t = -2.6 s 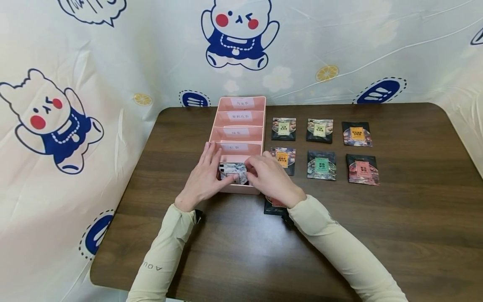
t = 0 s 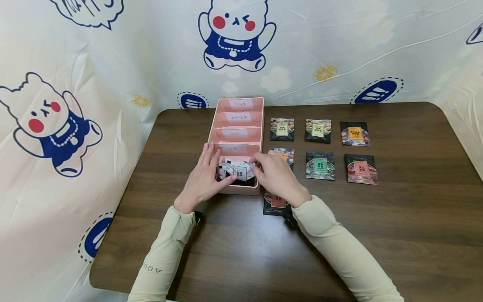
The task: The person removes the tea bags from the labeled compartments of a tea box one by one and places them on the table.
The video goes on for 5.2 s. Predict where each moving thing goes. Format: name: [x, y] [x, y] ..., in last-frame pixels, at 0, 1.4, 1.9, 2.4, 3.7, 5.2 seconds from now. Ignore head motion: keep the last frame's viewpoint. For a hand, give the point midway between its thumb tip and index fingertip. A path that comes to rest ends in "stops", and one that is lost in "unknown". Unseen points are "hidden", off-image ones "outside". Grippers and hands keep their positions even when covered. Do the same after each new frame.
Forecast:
white and black tea bag: [241, 172] [287, 169] [306, 183] [318, 194] [324, 200] [324, 200]
right hand: [244, 166] [295, 159] [313, 173] [324, 184] [329, 188] [321, 180]

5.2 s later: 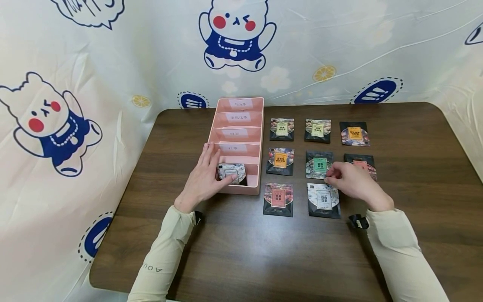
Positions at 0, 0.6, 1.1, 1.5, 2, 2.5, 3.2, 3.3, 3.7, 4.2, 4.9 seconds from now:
right hand: [320, 180] [279, 167] [247, 171] [239, 174] [235, 173] stops

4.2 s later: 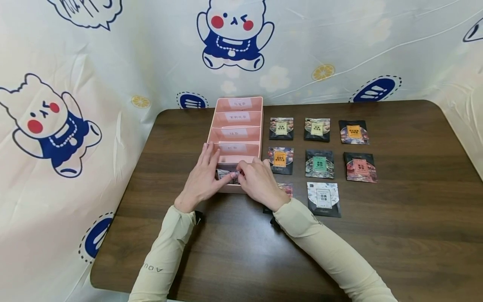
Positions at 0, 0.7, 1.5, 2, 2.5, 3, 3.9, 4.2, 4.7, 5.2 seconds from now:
white and black tea bag: [229, 174] [230, 175] [239, 168] [243, 162] [254, 159] [276, 161] [323, 177] [356, 190] [371, 201] hidden
right hand: [231, 174] [232, 173] [243, 159] [251, 152] [262, 147] [284, 149] [332, 165] [364, 178] [379, 189] unknown

